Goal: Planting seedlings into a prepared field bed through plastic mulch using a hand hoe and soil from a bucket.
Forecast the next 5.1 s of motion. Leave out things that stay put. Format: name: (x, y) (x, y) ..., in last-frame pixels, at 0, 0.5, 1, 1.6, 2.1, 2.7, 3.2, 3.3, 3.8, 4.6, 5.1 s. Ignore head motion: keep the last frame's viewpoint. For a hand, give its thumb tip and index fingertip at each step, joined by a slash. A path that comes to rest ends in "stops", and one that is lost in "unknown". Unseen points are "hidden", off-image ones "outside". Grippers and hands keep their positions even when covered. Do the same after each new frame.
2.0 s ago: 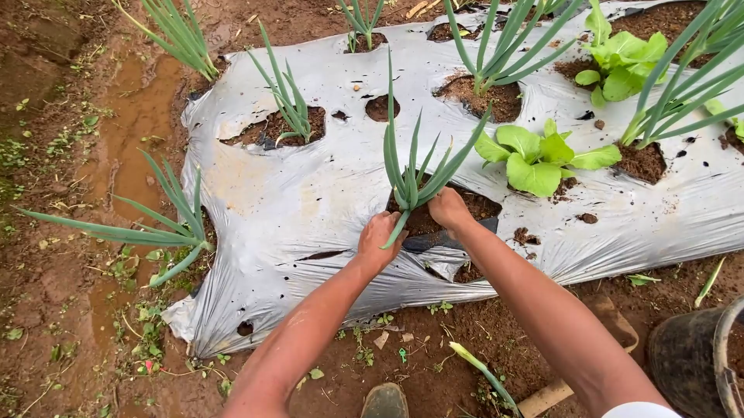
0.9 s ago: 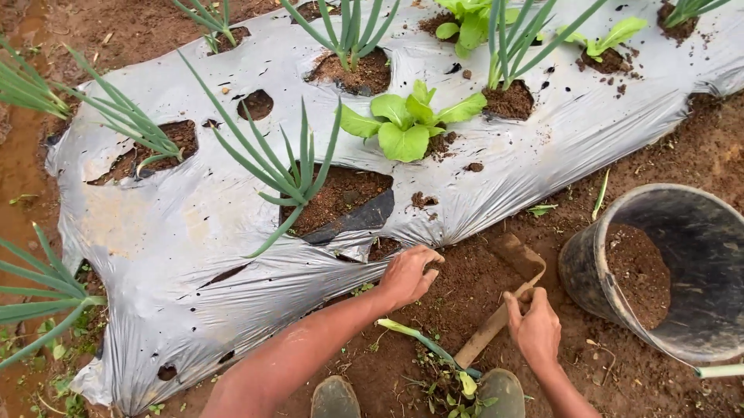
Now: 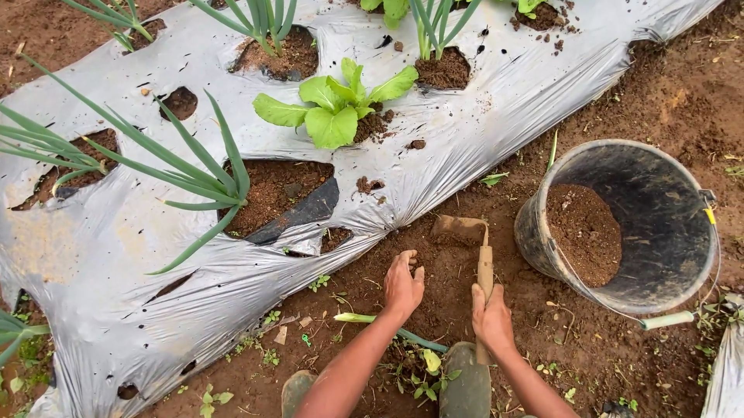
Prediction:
hand hoe with wooden handle: (485, 265) (495, 259) (478, 286) (474, 272) (474, 260) (462, 271) (490, 269) (498, 261) (494, 269) (479, 289) (501, 253)
left hand: (421, 270)/(415, 253) (419, 278)/(413, 258) (416, 279)/(412, 263) (415, 281)/(409, 266) (422, 293)/(408, 276) (420, 293)/(407, 277) (423, 289)/(407, 257) (423, 292)/(409, 259) (424, 294)/(408, 261) (416, 283)/(411, 275) (404, 280)/(404, 262)
right hand: (478, 287)/(481, 296) (488, 281)/(491, 294) (483, 319)/(484, 325) (480, 301)/(480, 309) (461, 283)/(469, 294) (469, 296)/(468, 311) (482, 299)/(487, 308) (480, 285)/(489, 294) (483, 293)/(489, 306) (474, 324)/(482, 327) (470, 275)/(487, 252)

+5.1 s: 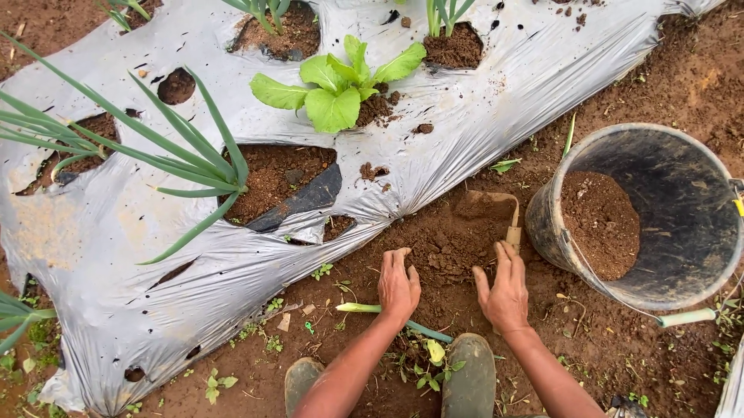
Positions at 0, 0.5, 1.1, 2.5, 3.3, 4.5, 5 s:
left hand: (409, 270)/(409, 252) (415, 278)/(424, 253) (406, 283)/(412, 268) (245, 224)/(239, 206) (240, 228)/(239, 211) (478, 222)/(471, 221) (573, 226)/(567, 217)
right hand: (478, 266)/(497, 243) (421, 278)/(425, 239) (421, 267)/(428, 265) (262, 184)/(249, 168) (258, 210)/(250, 206) (496, 195)/(491, 191) (557, 284)/(560, 264)

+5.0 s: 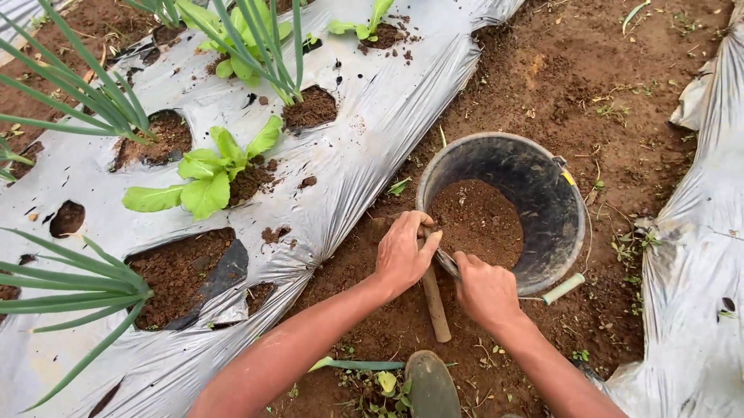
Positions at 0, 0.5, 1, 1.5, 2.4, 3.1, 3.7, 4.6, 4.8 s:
black bucket of soil: (501, 214) (492, 276) stops
left hand: (435, 233)/(432, 227) (416, 261)/(422, 254) (429, 244)/(436, 216) (421, 235)/(418, 222) (417, 230)/(417, 219) stops
right hand: (462, 282)/(458, 264) (450, 271)/(454, 262) (446, 316)/(443, 294) (452, 244)/(456, 233) (442, 299)/(428, 276) (451, 234)/(458, 222) (478, 207)/(471, 246) (442, 246)/(450, 266) (446, 243)/(448, 250)

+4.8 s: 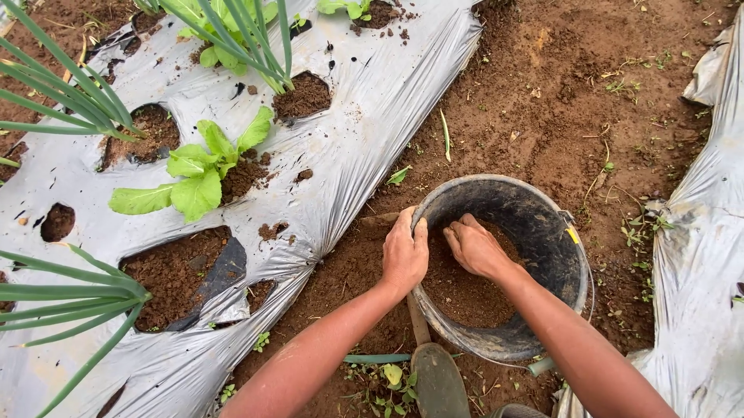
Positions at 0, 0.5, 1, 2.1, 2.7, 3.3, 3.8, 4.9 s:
black bucket of soil: (498, 267) (499, 266) (497, 268) (503, 269) (502, 251) stops
left hand: (418, 223)/(418, 210) (418, 222)/(418, 211) (417, 223)/(417, 212) (421, 233)/(415, 218) (251, 349)/(260, 329) outside outside outside
right hand: (448, 234)/(450, 240) (452, 229)/(453, 236) (477, 224)/(473, 209) (441, 257)/(452, 252) (452, 252)/(463, 268) (231, 367)/(258, 354) outside outside

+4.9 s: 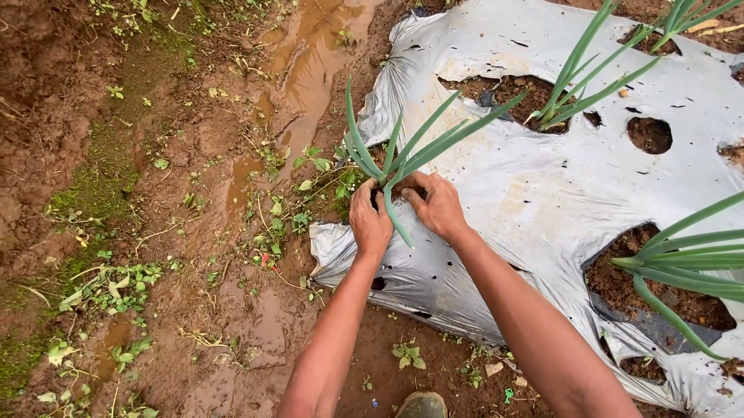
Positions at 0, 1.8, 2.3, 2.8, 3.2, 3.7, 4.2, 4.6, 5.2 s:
left hand: (377, 196)/(377, 183) outside outside outside outside outside outside stops
right hand: (405, 189)/(399, 186) outside outside outside outside outside outside outside outside

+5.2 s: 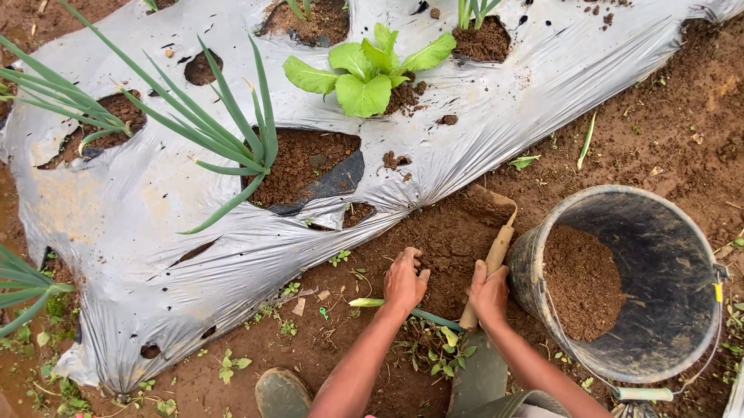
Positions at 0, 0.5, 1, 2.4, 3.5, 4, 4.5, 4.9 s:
hand hoe with wooden handle: (499, 246) (481, 270) (496, 249) (491, 262) (497, 244) (497, 244) (497, 244) hidden
left hand: (425, 274)/(419, 257) (426, 270)/(420, 251) (424, 271)/(421, 256) (424, 270)/(423, 242) (413, 273)/(412, 265) (392, 286)/(388, 266) (198, 296)/(202, 284) (52, 323)/(30, 315)
right hand: (476, 262)/(484, 274) (474, 298)/(498, 291) (482, 270)/(483, 279) (484, 295)/(490, 294) (415, 252)/(433, 234) (414, 256)/(421, 252) (340, 264)/(344, 269) (108, 269)/(122, 276)

